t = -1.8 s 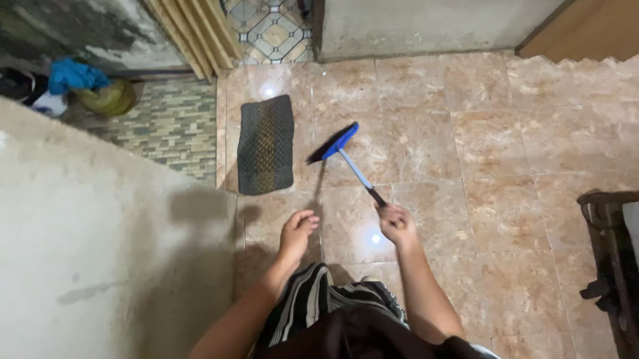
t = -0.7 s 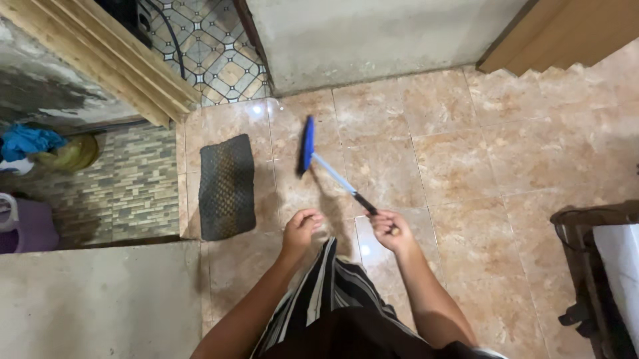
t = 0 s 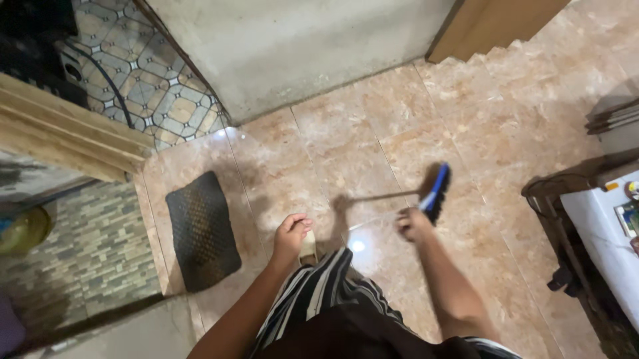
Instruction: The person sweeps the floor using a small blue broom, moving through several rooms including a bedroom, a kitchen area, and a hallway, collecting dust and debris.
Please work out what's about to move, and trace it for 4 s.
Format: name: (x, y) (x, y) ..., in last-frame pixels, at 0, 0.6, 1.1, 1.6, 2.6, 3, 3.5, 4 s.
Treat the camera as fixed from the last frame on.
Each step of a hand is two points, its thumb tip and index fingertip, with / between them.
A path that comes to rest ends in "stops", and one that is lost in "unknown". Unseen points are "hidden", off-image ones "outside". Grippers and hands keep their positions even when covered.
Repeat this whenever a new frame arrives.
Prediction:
small blue broom: (432, 195) (341, 110) (468, 98) (389, 57) (293, 92) (262, 124) (230, 121) (181, 106)
left hand: (303, 222)/(307, 216) (298, 153)/(302, 149) (322, 112)/(325, 109) (305, 115)/(306, 112) (230, 162)/(232, 158) (213, 180)/(214, 175) (193, 192)/(194, 188) (190, 183)/(190, 179)
right hand: (402, 210)/(399, 210) (394, 173)/(381, 171) (453, 98)/(458, 100) (368, 107)/(372, 104) (333, 126)/(339, 125) (261, 157)/(263, 155) (270, 158)/(273, 155) (228, 130)/(233, 128)

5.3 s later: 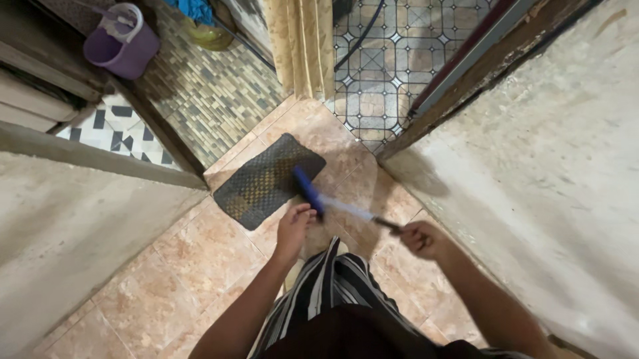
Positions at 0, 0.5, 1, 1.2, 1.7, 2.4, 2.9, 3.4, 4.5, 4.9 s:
small blue broom: (321, 199) (342, 134) (374, 112) (337, 110) (209, 169) (309, 75) (327, 63) (335, 24) outside (370, 23)
left hand: (305, 214)/(309, 207) (307, 213)/(311, 207) (300, 210)/(303, 205) (291, 205)/(294, 199) (245, 169)/(248, 163) (235, 123)/(242, 121) (275, 70)/(280, 68) (309, 42)/(314, 42) outside outside
right hand: (404, 230)/(395, 234) (386, 215)/(384, 211) (373, 189)/(377, 192) (353, 188)/(355, 188) (269, 176)/(267, 180) (303, 145)/(306, 147) (363, 103)/(359, 105) (366, 83)/(363, 84) (381, 42)/(381, 39) (355, 40)/(357, 41)

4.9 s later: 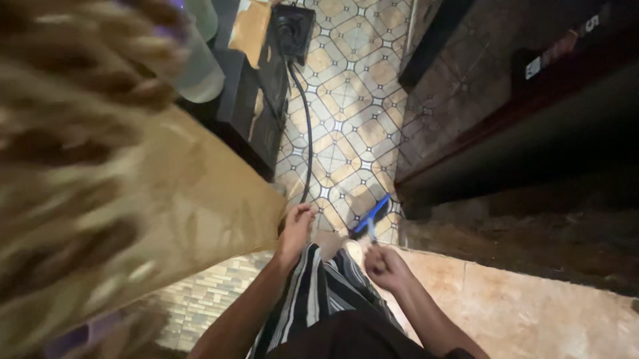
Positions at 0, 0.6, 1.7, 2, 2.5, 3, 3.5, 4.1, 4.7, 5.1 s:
small blue broom: (370, 221) (374, 131) (389, 103) (377, 48) (391, 63) (371, 11) outside outside outside outside
left hand: (308, 213)/(310, 207) (327, 193)/(328, 188) (339, 91)/(341, 90) (337, 74)/(338, 74) (338, 70)/(339, 69) (323, 54)/(324, 54) (329, 22)/(331, 25) outside outside outside
right hand: (369, 247)/(374, 249) (397, 193)/(395, 196) (383, 120)/(388, 123) (378, 66)/(381, 69) (388, 89)/(386, 89) (394, 66)/(390, 65) (389, 26)/(396, 26) outside outside outside

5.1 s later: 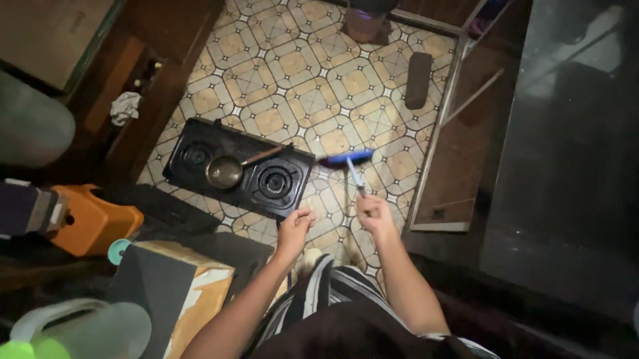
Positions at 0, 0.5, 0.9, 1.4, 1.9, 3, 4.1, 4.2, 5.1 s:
small blue broom: (349, 164) (415, 167) (374, 89) (339, 101) (333, 106) (313, 33) outside outside outside
left hand: (307, 218)/(310, 214) (326, 185)/(328, 180) (351, 152)/(352, 148) (341, 145)/(342, 141) (346, 134)/(346, 130) (279, 98)/(280, 96) (282, 27)/(282, 28) (283, 19)/(282, 21) (279, 29)/(278, 30)
right hand: (364, 198)/(361, 197) (405, 200)/(412, 204) (395, 148)/(403, 148) (393, 133)/(393, 132) (400, 130)/(398, 128) (340, 78)/(342, 75) (321, 24)/(324, 20) (312, 22)/(318, 18) (311, 1)/outside

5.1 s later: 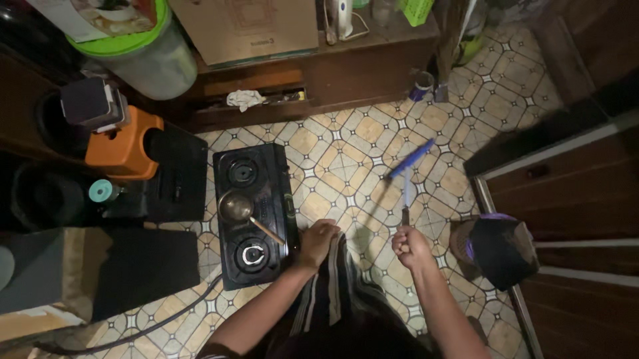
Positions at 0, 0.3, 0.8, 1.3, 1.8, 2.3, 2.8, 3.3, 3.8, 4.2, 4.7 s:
small blue broom: (408, 170) (323, 148) (370, 111) (455, 169) (442, 254) (442, 240) (452, 295) (498, 276) (530, 268) (567, 280) (566, 283)
left hand: (333, 226)/(336, 223) (330, 195)/(331, 193) (311, 165)/(315, 163) (366, 173)/(370, 170) (411, 235)/(414, 234) (416, 257)/(423, 257) (421, 254)/(427, 254) (466, 208)/(470, 212) (564, 215)/(563, 213) outside outside
right hand: (399, 228)/(404, 231) (363, 206)/(369, 209) (396, 148)/(400, 151) (430, 222)/(431, 222) (430, 349)/(429, 351) (431, 318)/(430, 325) outside (489, 338)/(487, 342) (545, 305)/(544, 308) (589, 299)/(586, 296) (557, 308)/(550, 305)

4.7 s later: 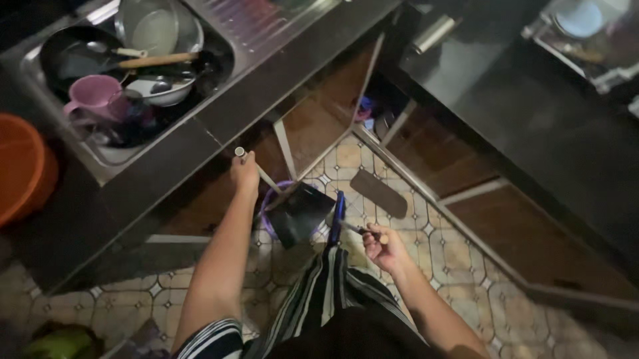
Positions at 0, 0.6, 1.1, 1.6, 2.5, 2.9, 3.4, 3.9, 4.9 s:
small blue broom: (342, 222) (337, 240) (395, 268) (438, 287) (362, 224) (345, 272) (393, 269) (354, 276) (407, 304)
black long-handled dustpan: (298, 211) (312, 216) (338, 286) (330, 295) (314, 260) (318, 262) (313, 260) (316, 259) (314, 204)
left hand: (252, 152)/(248, 156) (304, 204)/(301, 200) (336, 271)/(336, 267) (320, 290)/(317, 290) (314, 260)/(310, 266) (318, 259)/(312, 258) (310, 286)/(305, 285) (305, 277)/(298, 271) (291, 279)/(288, 267)
right hand: (372, 225)/(371, 228) (357, 296)/(356, 302) outside/(443, 357) (422, 321)/(423, 324) (384, 296)/(386, 281) outside/(406, 350) (403, 345)/(404, 333) outside (424, 334)/(427, 342)

